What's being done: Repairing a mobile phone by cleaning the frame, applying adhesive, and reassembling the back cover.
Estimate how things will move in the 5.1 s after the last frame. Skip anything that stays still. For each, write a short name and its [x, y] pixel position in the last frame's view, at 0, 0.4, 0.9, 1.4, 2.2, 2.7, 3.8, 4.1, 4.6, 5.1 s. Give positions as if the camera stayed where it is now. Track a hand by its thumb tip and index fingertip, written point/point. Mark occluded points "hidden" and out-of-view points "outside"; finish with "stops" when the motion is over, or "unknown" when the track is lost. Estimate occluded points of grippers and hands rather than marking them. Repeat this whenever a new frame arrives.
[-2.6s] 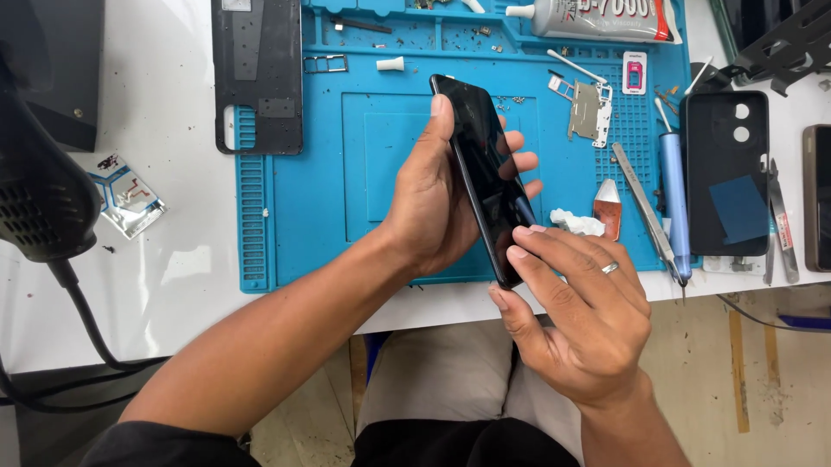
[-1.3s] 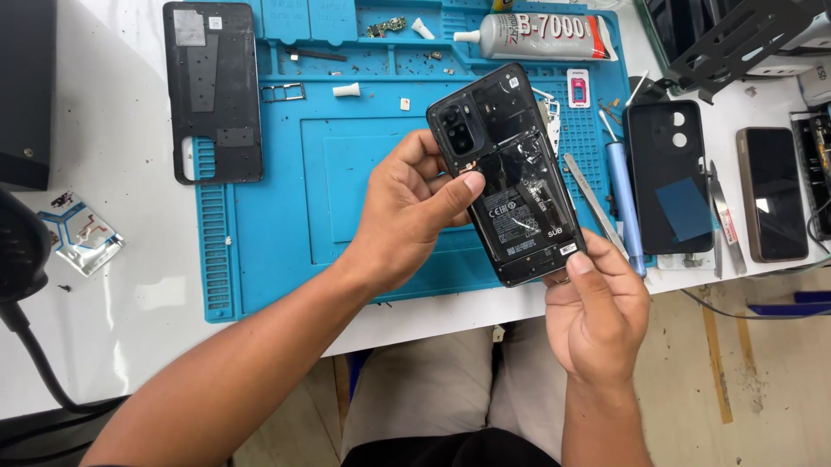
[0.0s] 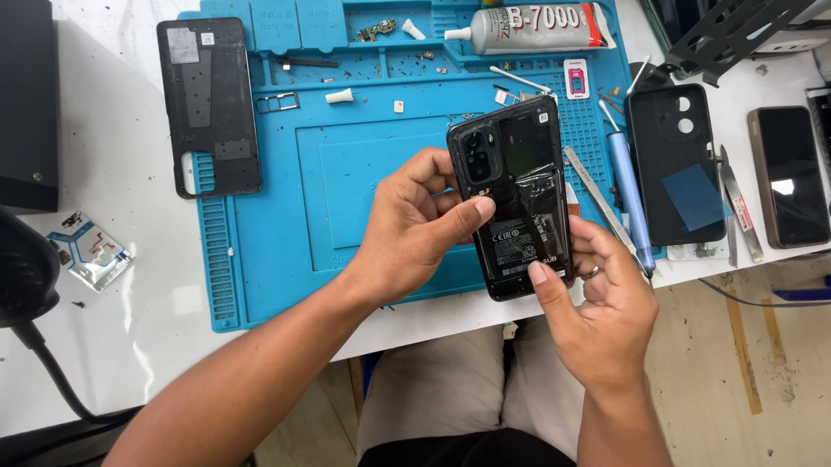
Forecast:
black smartphone with exposed back: [512, 197] [529, 219] [534, 270] [549, 297] [648, 333] [534, 247] [737, 405] [725, 390] [726, 389] [667, 379]
black phone back cover: [209, 108] [209, 108] [209, 108] [223, 81] [288, 331] [224, 382] [237, 268] stops
crumpled white tissue: [538, 232] [538, 232] [538, 232] [538, 232] [538, 232] hidden hidden [441, 164] [467, 168] [492, 172]
left hand: [486, 202]/[476, 183] [500, 226]/[490, 207] [475, 222]/[474, 263] [272, 139]/[167, 71] outside/[267, 304] outside/[162, 373] [508, 207]/[492, 205] [426, 146]/[406, 163] [487, 158]/[476, 170] [481, 170]/[476, 168]
right hand: [539, 266]/[572, 221] [483, 286]/[572, 190] [510, 306]/[537, 207] [525, 349]/[548, 237] [706, 366]/[588, 277] [548, 263]/[533, 249] [770, 432]/[724, 353] [755, 414]/[707, 343] [744, 404]/[703, 352] [668, 441]/[666, 353]

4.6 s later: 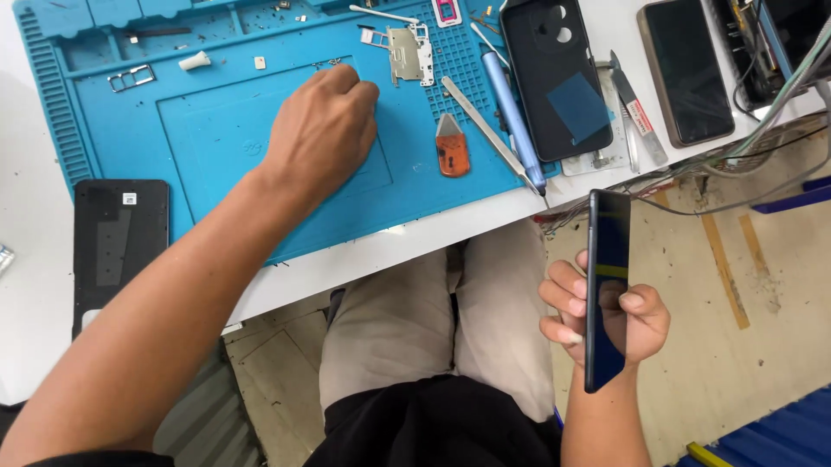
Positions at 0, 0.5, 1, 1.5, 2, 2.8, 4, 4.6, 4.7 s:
black smartphone with exposed back: [606, 288] [550, 288] [531, 278] [532, 277] [537, 269] [473, 194] [331, 157] [334, 153] [327, 151]
crumpled white tissue: [335, 115] [363, 114] [360, 115] [367, 94] [263, 108] [178, 195] [15, 299] [22, 327] [22, 329]
left hand: [365, 103]/[356, 117] [359, 116]/[357, 115] [356, 124]/[361, 123] [374, 119]/[367, 119] [256, 133]/[271, 112] [173, 225]/[186, 210] [54, 322]/[59, 292] [184, 354]/[75, 299] [194, 354]/[67, 305]
right hand: [627, 300]/[580, 256] [555, 346]/[547, 263] [541, 319]/[555, 247] [531, 318]/[547, 246] [528, 309]/[550, 240] [473, 219]/[442, 173] [342, 203]/[331, 129] [341, 170]/[303, 139] [339, 158]/[306, 142]

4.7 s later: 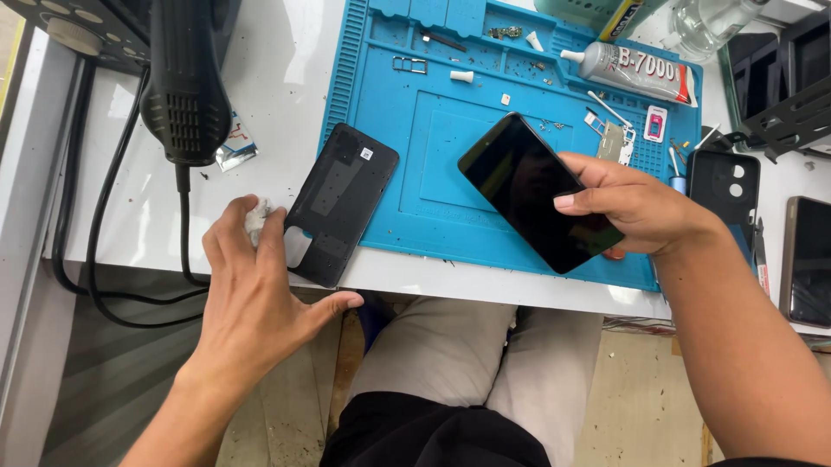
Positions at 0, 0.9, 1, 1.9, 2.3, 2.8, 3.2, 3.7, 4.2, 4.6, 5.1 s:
black smartphone with exposed back: [539, 192] [514, 200] [510, 196] [529, 197] stops
black phone back cover: [338, 206] [342, 202] [341, 198] [344, 427] [355, 303] [502, 216] [507, 182] [502, 200] [526, 291] [527, 270] [533, 270]
crumpled white tissue: [257, 218] [259, 222] [260, 222] [254, 216] [474, 246] [545, 248] [576, 247] [505, 251] [549, 188] [538, 204] [540, 218]
left hand: [360, 302]/[280, 212] [362, 275]/[289, 214] [356, 267]/[285, 213] outside/[281, 390] [277, 346]/[301, 268] [466, 240]/[465, 155] [455, 178]/[527, 129] [463, 168]/[508, 130] [488, 207]/[535, 186] [497, 202]/[554, 206] [503, 205]/[571, 217]
right hand: [561, 206]/[521, 176] [524, 229]/[528, 170] [504, 251]/[532, 164] [254, 252]/[230, 234] [498, 233]/[473, 226] [564, 228]/[547, 234] [577, 252]/[578, 240] [505, 271]/[512, 246] [552, 200]/[555, 180] [540, 220]/[541, 197] [541, 227]/[542, 202]

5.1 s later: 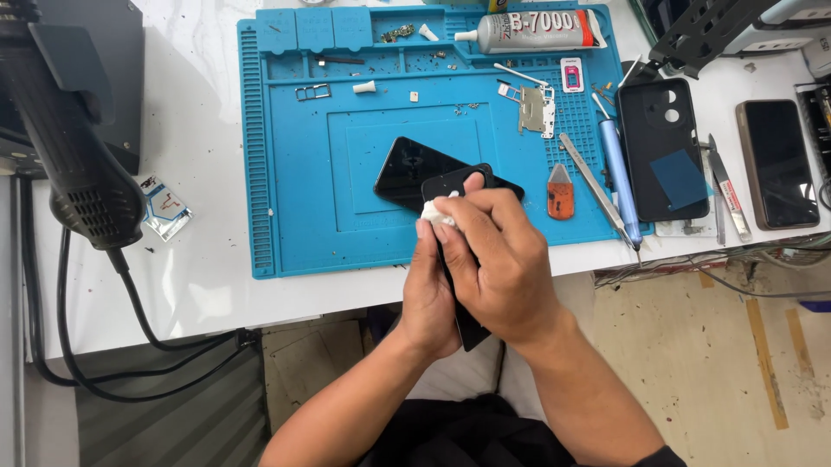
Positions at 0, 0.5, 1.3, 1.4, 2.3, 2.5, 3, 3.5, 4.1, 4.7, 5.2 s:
black phone back cover: [461, 259] [467, 269] [459, 229] [452, 229] [452, 251] [453, 251] [472, 269] [469, 264] [482, 278] [537, 288] [533, 325]
crumpled white tissue: [438, 211] [512, 177] [442, 243] [438, 254] [464, 229] [478, 217] [468, 211] [481, 199] [498, 211] [567, 223] [557, 255]
left hand: [413, 206]/[485, 198] [411, 232]/[487, 200] [405, 193]/[486, 173] [397, 187]/[474, 163] [416, 222]/[483, 193] [412, 230]/[481, 191] [436, 237]/[502, 221] [412, 243]/[488, 208] [440, 238]/[489, 196] [520, 257]/[538, 215] [528, 285]/[532, 241]
right hand: [443, 220]/[438, 195] [520, 187]/[516, 170] [458, 244]/[446, 241] [453, 260]/[442, 253] [475, 237]/[468, 221] [482, 226]/[482, 210] [475, 221]/[473, 203] [480, 211]/[480, 192] [503, 218]/[499, 202] [567, 230]/[569, 214] [560, 265]/[565, 253]

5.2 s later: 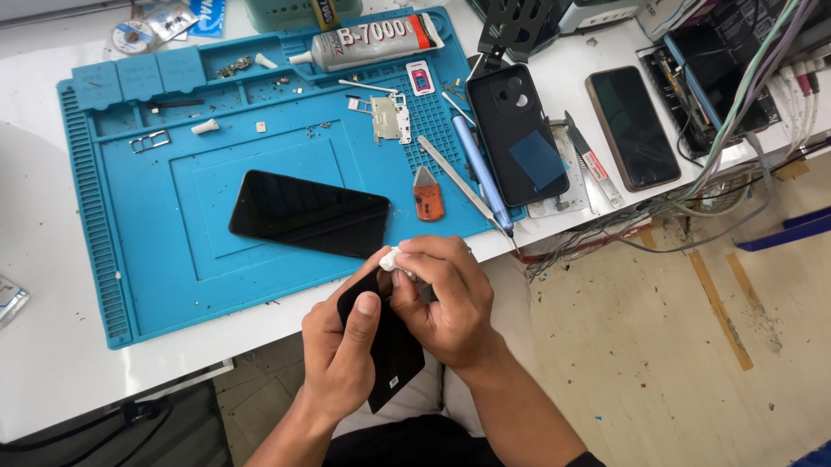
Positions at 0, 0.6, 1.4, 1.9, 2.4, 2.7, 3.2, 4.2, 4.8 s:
black phone back cover: [388, 337] [359, 424] [310, 89] [270, 323] [267, 392] [278, 404] [262, 382] [245, 252] [255, 257]
crumpled white tissue: [392, 261] [374, 359] [369, 291] [365, 248] [340, 309] [305, 325] [320, 326] [339, 277] [321, 268]
left hand: [368, 298]/[383, 250] [327, 381]/[363, 324] [321, 83]/outside [260, 344]/[304, 222] [255, 409]/[296, 296] [230, 397]/[295, 289] [202, 361]/[279, 259] [144, 193]/[220, 132] [159, 209]/[263, 144]
right hand: [398, 271]/[400, 257] [382, 368]/[381, 362] [400, 155]/[401, 147] [366, 257]/[369, 239] [344, 316]/[345, 303] [318, 338]/[319, 324] [329, 335]/[328, 327] [337, 281]/[346, 273] [328, 274]/[324, 265]

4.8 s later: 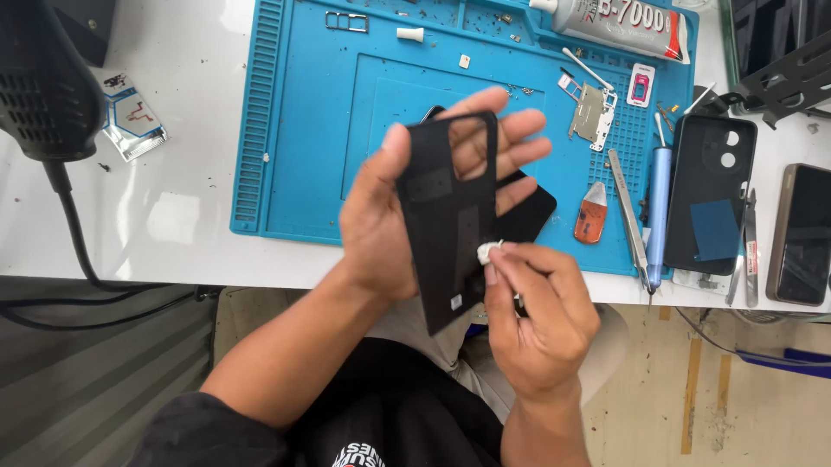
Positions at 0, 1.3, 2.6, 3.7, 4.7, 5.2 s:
black phone back cover: [448, 218] [456, 206] [476, 212] [475, 206] [469, 171] [336, 168]
crumpled white tissue: [490, 253] [532, 270] [546, 245] [564, 277] [507, 260] [539, 262]
left hand: [398, 129]/[501, 96] [483, 226]/[507, 179] [503, 232]/[527, 195] [498, 225]/[531, 188] [479, 175]/[544, 157] [341, 206]/[396, 125]
right hand: [495, 262]/[494, 252] [525, 257]/[528, 253] [538, 219]/[535, 220] [553, 248]/[549, 253] [522, 271]/[518, 265] [546, 278]/[546, 251]

